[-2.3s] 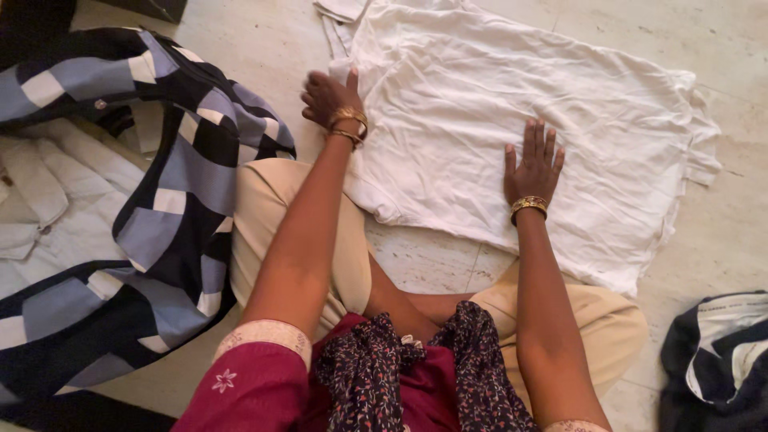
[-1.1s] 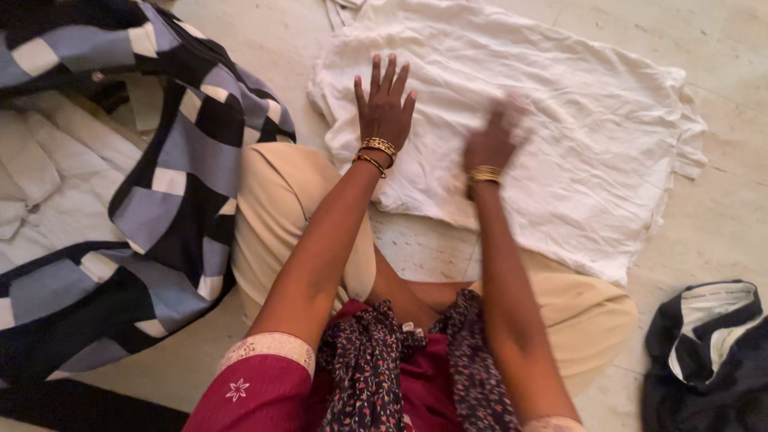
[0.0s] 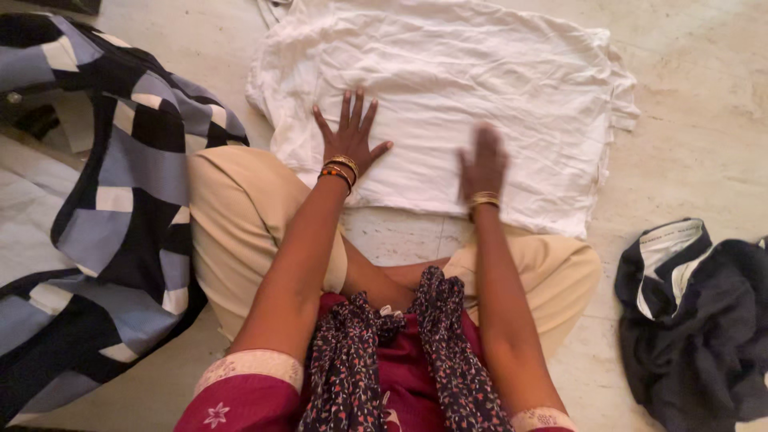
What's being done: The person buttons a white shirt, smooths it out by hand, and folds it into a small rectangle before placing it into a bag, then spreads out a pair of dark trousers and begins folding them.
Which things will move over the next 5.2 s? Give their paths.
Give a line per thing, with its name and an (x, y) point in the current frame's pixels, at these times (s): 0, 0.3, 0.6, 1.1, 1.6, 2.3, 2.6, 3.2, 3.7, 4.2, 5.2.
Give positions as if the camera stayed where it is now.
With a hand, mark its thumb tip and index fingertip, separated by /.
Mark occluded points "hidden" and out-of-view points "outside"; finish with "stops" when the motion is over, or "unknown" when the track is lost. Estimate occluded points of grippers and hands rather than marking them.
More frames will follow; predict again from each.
left hand: (393, 145)/(375, 103) (398, 126)/(387, 92) (387, 126)/(376, 87) (399, 128)/(384, 88) (398, 118)/(375, 72) (408, 114)/(370, 64) (400, 111)/(375, 60) (403, 116)/(378, 66) (405, 118)/(380, 69) (404, 115)/(380, 66) (421, 59)/(413, 19)
right hand: (457, 153)/(478, 129) (467, 143)/(490, 124) (378, 122)/(384, 92) (532, 110)/(552, 95) (409, 109)/(420, 76) (465, 41)/(489, 19) (360, 76)/(362, 39) (420, 110)/(426, 78) (571, 104)/(601, 89) (524, 74)/(538, 49) (542, 103)/(570, 80)

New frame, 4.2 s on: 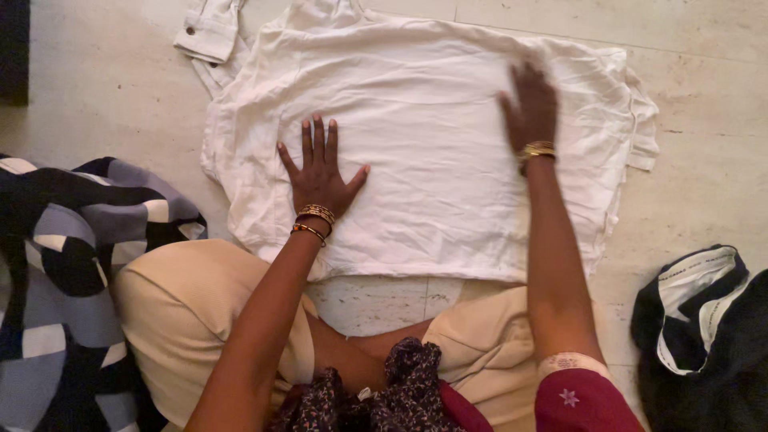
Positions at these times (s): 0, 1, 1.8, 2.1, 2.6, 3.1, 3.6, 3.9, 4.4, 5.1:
white long-sleeved shirt: (422, 146) (422, 146) (422, 146) (422, 146) (422, 146) (422, 146) (421, 155) (425, 139) (414, 167) (414, 167)
left hand: (367, 167)/(330, 119) (374, 109)/(357, 66) (384, 61)/(372, 15) (374, 57)/(364, 10) (421, 180)/(421, 144) (336, 173)/(320, 137) (400, 186)/(383, 146) (403, 161)/(386, 119) (386, 195)/(367, 155) (382, 234)/(373, 193)
right hand: (498, 98)/(509, 68) (521, 133)/(549, 104) (496, 85)/(521, 53) (607, 105)/(643, 85) (428, 178)/(439, 149) (541, 190)/(577, 174) (405, 194)/(416, 160) (407, 169)/(420, 135) (465, 207)/(493, 184) (437, 216)/(457, 186)

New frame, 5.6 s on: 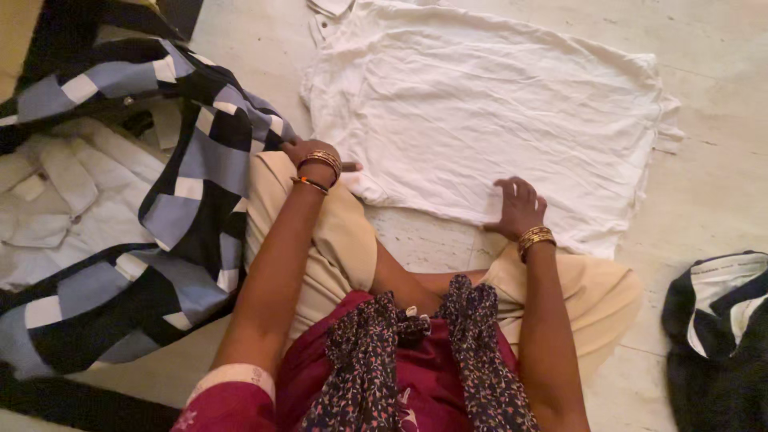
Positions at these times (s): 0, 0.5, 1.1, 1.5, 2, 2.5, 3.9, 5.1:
white long-sleeved shirt: (482, 118) (480, 112) (484, 92) (481, 91) (478, 90) (486, 98) (494, 125) (469, 126)
left hand: (362, 166)/(320, 150) (337, 165)/(332, 160) (367, 99)/(353, 87) (369, 110)/(368, 103) (325, 63)/(318, 54) (284, 172)/(288, 132) (142, 252)/(153, 214) (363, 126)/(351, 125)
right hand: (487, 219)/(507, 178) (513, 218)/(510, 212) (511, 164)/(521, 142) (451, 170)/(460, 141) (446, 174)/(450, 145) (460, 195)/(468, 170) (466, 243)/(464, 187) (605, 175)/(596, 162)

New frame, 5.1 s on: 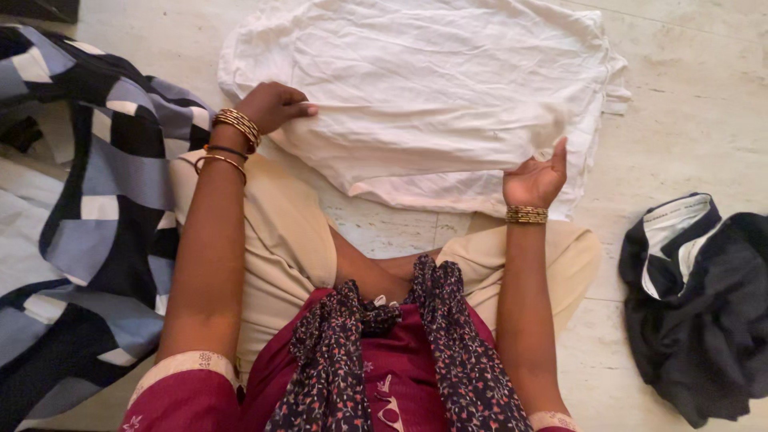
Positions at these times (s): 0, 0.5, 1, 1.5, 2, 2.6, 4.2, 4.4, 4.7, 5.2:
white long-sleeved shirt: (426, 102) (415, 103) (415, 104) (411, 104) (422, 111) (421, 107) (428, 51) (425, 49) (423, 57) (420, 63)
left hand: (314, 111)/(301, 111) (301, 112)/(288, 110) (324, 136)/(314, 103) (293, 142)/(290, 125) (282, 152)/(288, 139) (278, 147)/(280, 134) (261, 22)/(260, 16) (263, 34)/(266, 33) (289, 67)/(270, 58) (285, 77)/(291, 83)
right hand: (564, 143)/(555, 130) (519, 148)/(534, 146) (535, 136)/(540, 125) (585, 192)/(585, 185) (514, 191)/(561, 184) (512, 202)/(532, 196) unknown

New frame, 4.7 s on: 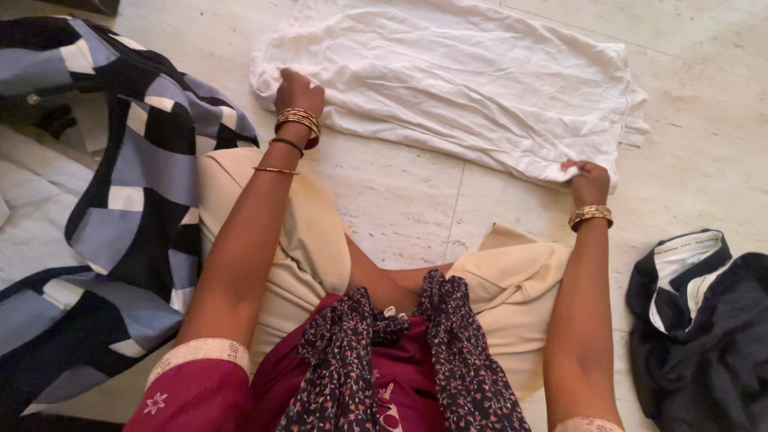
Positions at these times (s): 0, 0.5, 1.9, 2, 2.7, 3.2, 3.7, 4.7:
white long-sleeved shirt: (450, 84) (446, 89) (448, 88) (446, 91) (446, 91) (442, 103) (437, 122) (439, 117)
left hand: (317, 85)/(299, 76) (312, 94)/(316, 99) (283, 99)/(279, 103) (286, 88)/(269, 82) (394, 144)/(397, 101) (396, 161)/(391, 114) (389, 184)/(380, 141) (418, 147)/(427, 117)
right hand: (570, 175)/(569, 159) (581, 144)/(611, 132) (500, 166)/(519, 134) (503, 153)/(517, 132) (492, 147)/(517, 120) (494, 171)/(517, 147) (483, 196)/(507, 165) (530, 156)/(566, 147)

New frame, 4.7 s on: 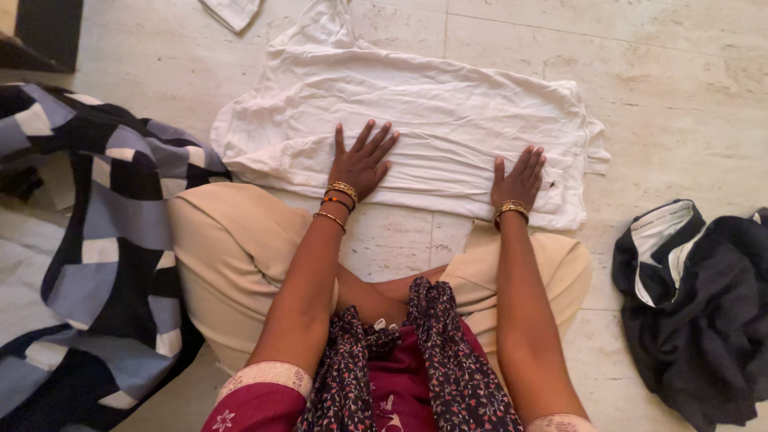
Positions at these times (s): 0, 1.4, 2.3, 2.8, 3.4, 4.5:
white long-sleeved shirt: (408, 132) (402, 136) (423, 137) (410, 137) (408, 149) (384, 168)
left hand: (390, 163)/(396, 133) (404, 159)/(402, 124) (366, 62)/(363, 60) outside (234, 66)/(238, 61) (340, 184)/(337, 175)
right hand: (499, 160)/(533, 148) (565, 103)/(565, 82) (561, 141)/(566, 130) (562, 133)/(565, 123) (570, 155)/(575, 155) (288, 166)/(284, 162)

